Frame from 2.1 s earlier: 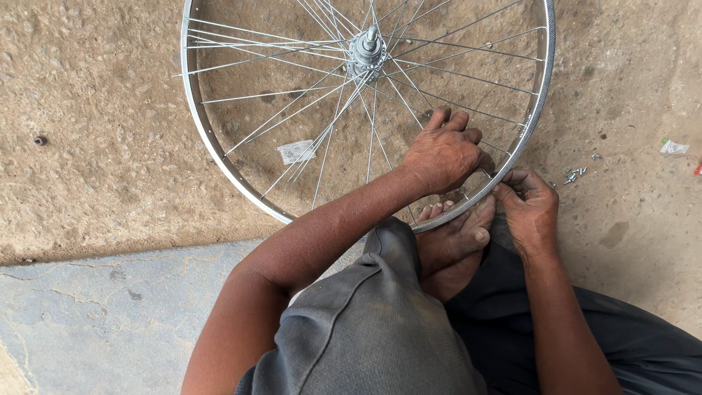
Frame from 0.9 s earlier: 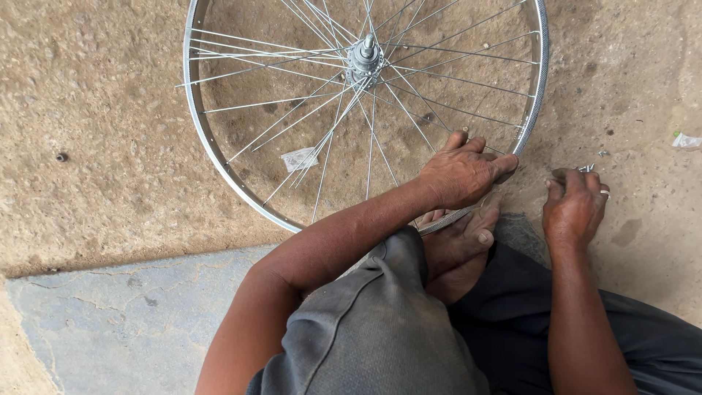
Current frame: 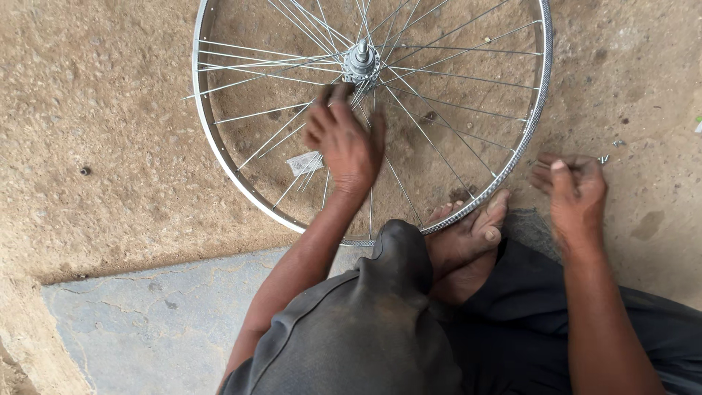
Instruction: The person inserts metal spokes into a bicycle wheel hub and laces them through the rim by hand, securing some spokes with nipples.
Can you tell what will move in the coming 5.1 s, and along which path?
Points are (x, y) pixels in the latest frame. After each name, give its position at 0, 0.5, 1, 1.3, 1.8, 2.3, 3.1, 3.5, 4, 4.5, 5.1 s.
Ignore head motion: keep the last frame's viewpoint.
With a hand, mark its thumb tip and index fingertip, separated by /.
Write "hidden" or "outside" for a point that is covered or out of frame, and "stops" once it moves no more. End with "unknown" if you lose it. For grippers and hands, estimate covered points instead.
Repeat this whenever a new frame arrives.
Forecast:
silver spoked bicycle wheel: (362, 64) (353, 68) (354, 69) (360, 68) (362, 67) (362, 64) (362, 74) (361, 73) (359, 75) (353, 77) (344, 75)
small metal spoke nipple: hidden hidden hidden hidden hidden (521, 181) (492, 184) (493, 186) (491, 186) hidden hidden
left hand: (376, 107)/(346, 87) (396, 109)/(395, 112) (393, 94)/(393, 99) (362, 114)/(346, 99) (421, 129)/(376, 98) (452, 154)/(468, 142) (484, 188)/(485, 179) (486, 187)/(486, 176) (484, 187)/(485, 179) (480, 194)/(480, 178) (471, 192)/(471, 175)
right hand: (553, 165)/(558, 162) (551, 70)/(555, 68) (439, 153)/(446, 151) (454, 153)/(453, 153) (435, 193)/(435, 192) (521, 185)/(524, 176) (498, 194)/(503, 186) (498, 189)/(503, 183) (496, 193)/(497, 186) (489, 198)/(497, 194) (533, 188)/(539, 187)

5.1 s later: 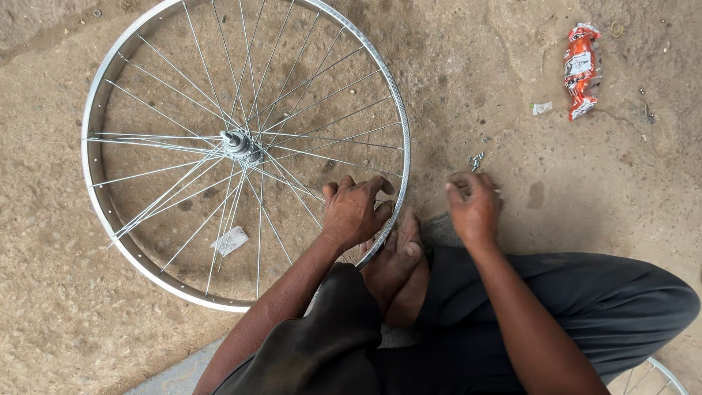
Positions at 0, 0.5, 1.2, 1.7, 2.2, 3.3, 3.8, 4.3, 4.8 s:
silver spoked bicycle wheel: (241, 148) (246, 148) (244, 146) (255, 143) (255, 142) (251, 146) stops
small metal spoke nipple: hidden hidden (426, 188) hidden hidden (406, 203) stops
left hand: (391, 208)/(387, 193) (395, 202)/(388, 198) (398, 191)/(397, 174) (391, 201)/(377, 190) (390, 206)/(393, 196) (391, 210)/(398, 198) stops
right hand: (445, 185)/(451, 182) (469, 186)/(476, 179) (428, 192)/(425, 178) (419, 206)/(418, 200) (416, 206)/(416, 201) stops

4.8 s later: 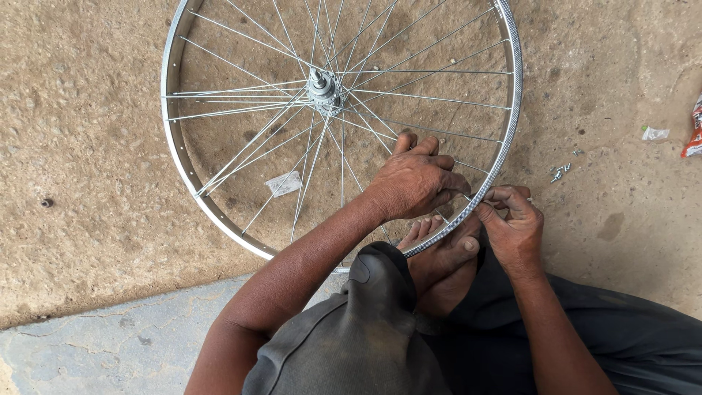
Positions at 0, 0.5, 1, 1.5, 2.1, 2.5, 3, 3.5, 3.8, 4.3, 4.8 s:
left hand: (451, 200)/(461, 190) (468, 208)/(482, 181) (469, 206)/(482, 177) (472, 199)/(477, 183) (449, 124)/(458, 93) (365, 149)/(343, 118) (370, 141)/(350, 124) (362, 124)/(358, 111) (365, 129)/(372, 114) (330, 122)/(306, 111) (403, 151)/(363, 134)
right hand: (473, 204)/(480, 197) (471, 205)/(483, 196) (473, 206)/(483, 198) (478, 199)/(486, 191) (558, 174)/(564, 171) (571, 166)/(580, 161) (528, 165)/(537, 152) (395, 196)/(393, 191) (399, 187)/(394, 182) (449, 198)/(444, 192) (404, 230)/(403, 223)

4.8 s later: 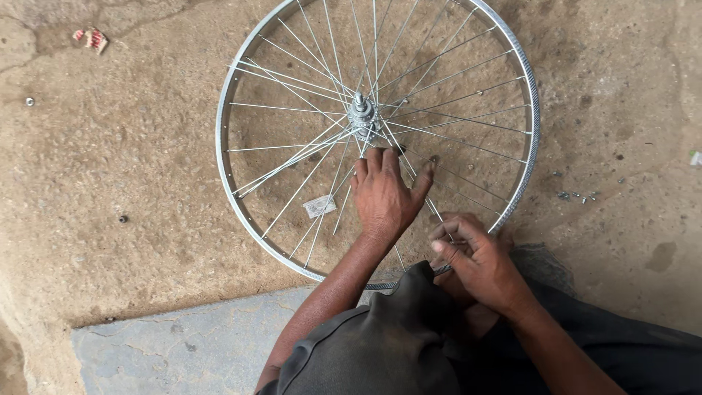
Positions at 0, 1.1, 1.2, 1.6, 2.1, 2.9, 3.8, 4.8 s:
left hand: (431, 169)/(395, 154) (503, 189)/(511, 184) (504, 187)/(509, 182) (504, 188)/(512, 184) (514, 188)/(515, 171) (512, 186)/(515, 184) (510, 151)/(519, 128) (495, 195)/(502, 184)
right hand: (432, 242)/(432, 236) (526, 194)/(532, 188) (523, 195)/(529, 188) (523, 193)/(528, 188) (521, 197)/(523, 187) (554, 175)/(560, 169) (525, 194)/(523, 189) (523, 204)/(529, 197)

